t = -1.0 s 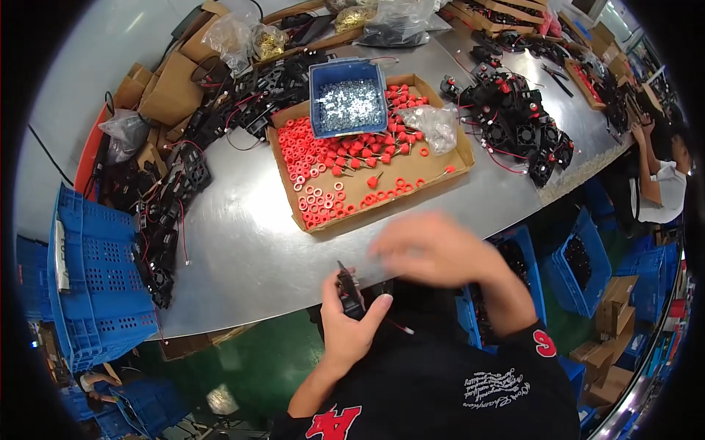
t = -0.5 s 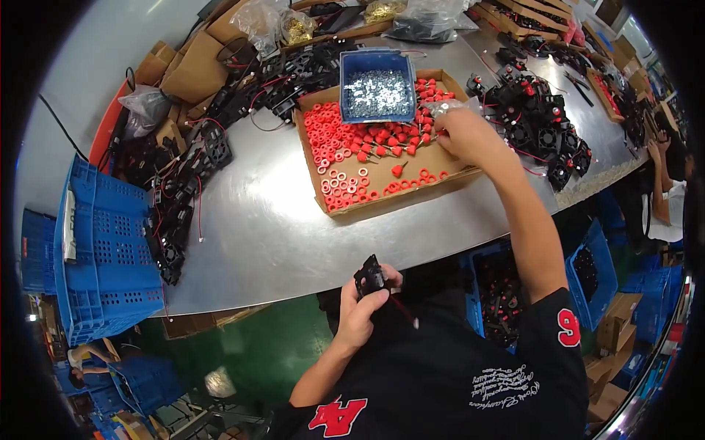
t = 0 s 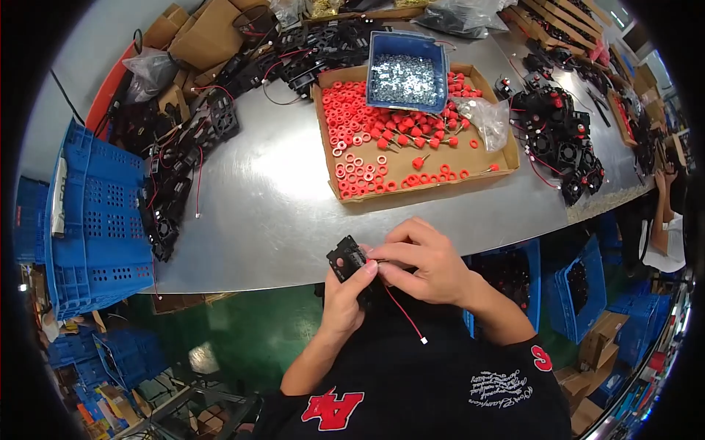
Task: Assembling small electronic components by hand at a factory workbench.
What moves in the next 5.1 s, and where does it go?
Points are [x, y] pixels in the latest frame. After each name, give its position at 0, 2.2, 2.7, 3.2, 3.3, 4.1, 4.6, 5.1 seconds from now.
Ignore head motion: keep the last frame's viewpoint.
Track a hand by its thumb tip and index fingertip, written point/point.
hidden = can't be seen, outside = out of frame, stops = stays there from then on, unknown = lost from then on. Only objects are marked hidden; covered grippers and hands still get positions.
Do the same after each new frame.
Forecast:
black fan assembly with red wire: [348, 262] [325, 268] [375, 297] [385, 275] [398, 280] [390, 270] [395, 254] [388, 243]
red binding post with metal stem: [368, 255] [357, 263] [407, 298] [407, 286] [407, 284] [407, 263] [410, 255] [394, 245]
red plastic spacer: hidden hidden [434, 291] [423, 281] [420, 279] [402, 262] [402, 254] hidden
left hand: [373, 261]/[370, 251] [358, 272]/[349, 252] [408, 305]/[402, 289] [413, 284]/[408, 261] [419, 296]/[410, 263] [393, 277]/[388, 258] [399, 267]/[386, 245] [394, 258]/[371, 234]
right hand: [389, 266]/[378, 254] [419, 295]/[410, 282] [424, 304]/[422, 283] [420, 288]/[417, 270] [429, 279]/[426, 260] [412, 267]/[410, 250] [417, 263]/[417, 243] [410, 252]/[416, 213]

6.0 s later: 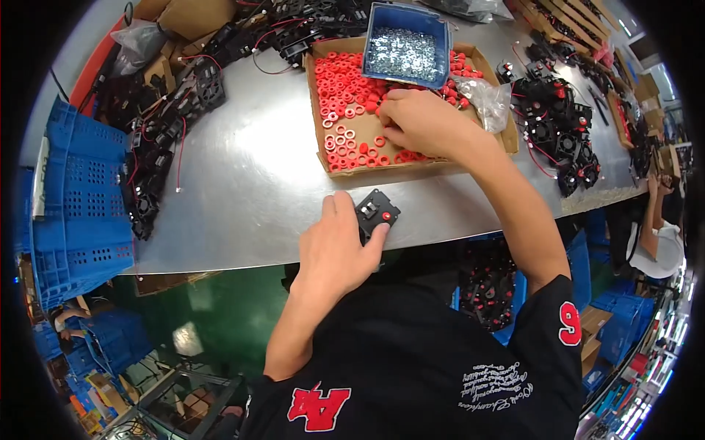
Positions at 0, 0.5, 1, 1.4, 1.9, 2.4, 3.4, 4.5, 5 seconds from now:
right hand: [391, 128]/[393, 121] [401, 222]/[395, 212] [400, 224]/[395, 207] [507, 106]/[508, 101] [491, 104]/[496, 106] [454, 179]/[449, 169] [422, 61]/[419, 54] [403, 211]/[395, 197] [402, 216]/[394, 205]

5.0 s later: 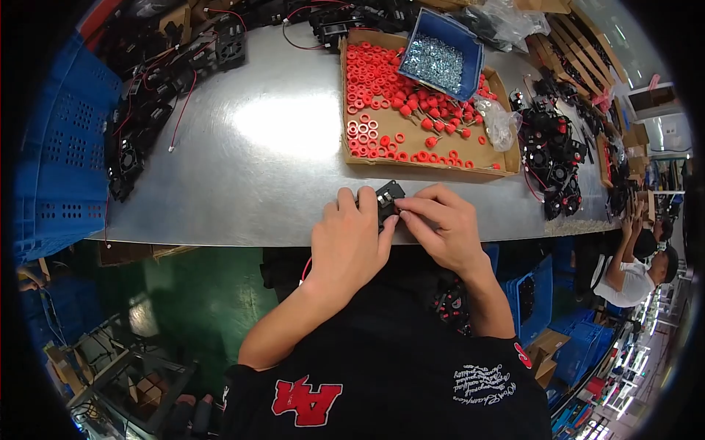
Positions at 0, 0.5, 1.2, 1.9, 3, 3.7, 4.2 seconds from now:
right hand: [410, 213]/[404, 201] [407, 215]/[406, 199] [416, 218]/[413, 206] [401, 239]/[405, 230] [409, 220]/[406, 210] [414, 210]/[408, 200] [410, 212]/[408, 202]

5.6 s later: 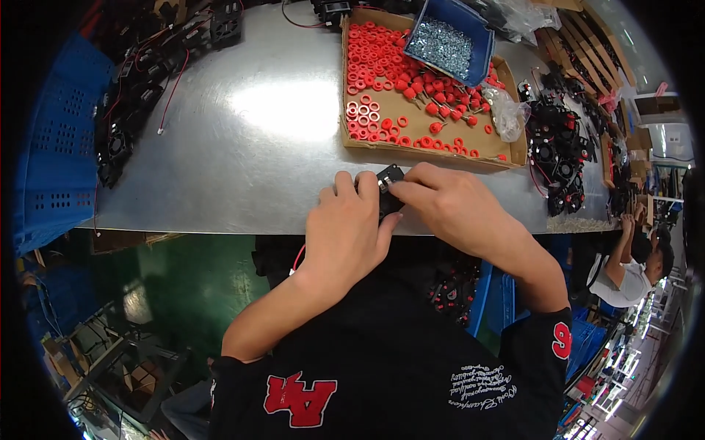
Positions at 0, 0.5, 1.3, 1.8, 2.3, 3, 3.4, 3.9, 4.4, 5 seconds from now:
black fan assembly with red wire: [389, 187] [390, 186] [390, 188] [391, 188] [394, 189] [385, 189] [386, 193] [387, 209] [390, 196] [390, 193]
red plastic washer: hidden hidden [399, 193] [400, 193] [403, 195] [395, 192] [395, 196] [397, 212] [400, 200] [400, 198]
small metal nut: hidden hidden hidden hidden [403, 194] [395, 191] [396, 195] [398, 211] hidden hidden
left hand: [393, 216]/[364, 194] [392, 216]/[364, 195] [390, 217]/[363, 196] [391, 217]/[364, 197] [385, 222]/[363, 192] [389, 216]/[358, 195] [390, 218]/[359, 199] [391, 232]/[360, 202] [390, 224]/[361, 197] [391, 221]/[363, 197]
right hand: [419, 206]/[405, 192] [405, 202]/[419, 197] [413, 198]/[407, 186] [411, 203]/[410, 190] [409, 217]/[415, 192] [467, 144]/[468, 137] [450, 53]/[447, 52] [457, 47]/[462, 47] [421, 205]/[417, 185] [415, 209]/[407, 190]

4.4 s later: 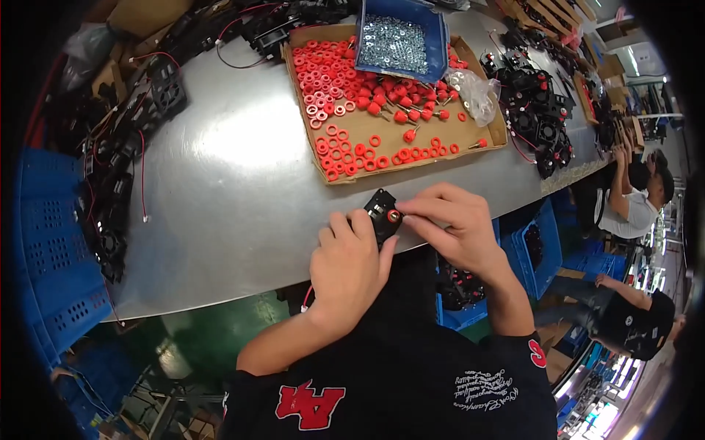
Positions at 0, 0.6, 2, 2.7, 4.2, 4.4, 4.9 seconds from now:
black fan assembly with red wire: [382, 214] [381, 212] [390, 211] [383, 249] hidden hidden hidden
black fan assembly with red wire: hidden hidden hidden hidden [120, 142] [113, 132] [178, 171]
left hand: [389, 239]/[355, 225] [390, 237]/[357, 224] [388, 244]/[361, 223] [415, 279]/[387, 244] [134, 158]/[124, 146] [129, 145]/[118, 131] [173, 173]/[190, 193]
right hand: [414, 220]/[405, 203] [409, 224]/[397, 210] [396, 238]/[410, 214] [429, 256]/[436, 222] [510, 197]/[518, 188] [471, 219]/[482, 207] [361, 248]/[363, 211]

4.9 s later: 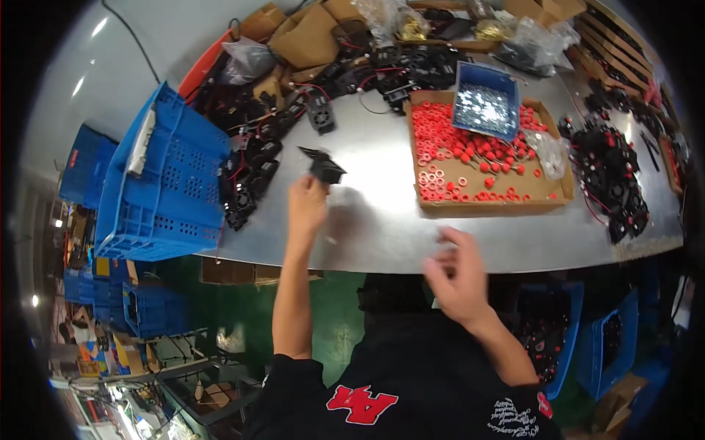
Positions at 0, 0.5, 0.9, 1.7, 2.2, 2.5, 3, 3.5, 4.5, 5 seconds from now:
black fan assembly with red wire: [323, 167] [380, 149] [345, 210] [393, 257] [387, 258] [389, 253] [392, 261] [371, 214] [362, 256] [379, 258]
red binding post with metal stem: hidden hidden hidden [412, 251] [413, 249] [418, 248] [429, 256] [415, 253] [389, 248] [411, 254]
red plastic spacer: hidden hidden hidden hidden hidden [433, 241] [444, 245] [462, 229] [406, 241] [415, 254]
left hand: [318, 168]/[326, 187] [402, 145]/[365, 156] [350, 195]/[349, 196] [405, 244]/[407, 237] [403, 244]/[399, 234] [409, 243]/[401, 233] [422, 256]/[408, 244] [378, 197]/[378, 193] [377, 243]/[370, 232] [403, 251]/[398, 241]
right hand: [437, 262]/[446, 233] [397, 252]/[400, 234] [519, 175]/[523, 164] [445, 229]/[447, 213] [451, 192]/[452, 188] [440, 248]/[435, 231] [449, 255]/[446, 238] [468, 229]/[469, 217] [410, 247]/[407, 237] [420, 261]/[421, 248]

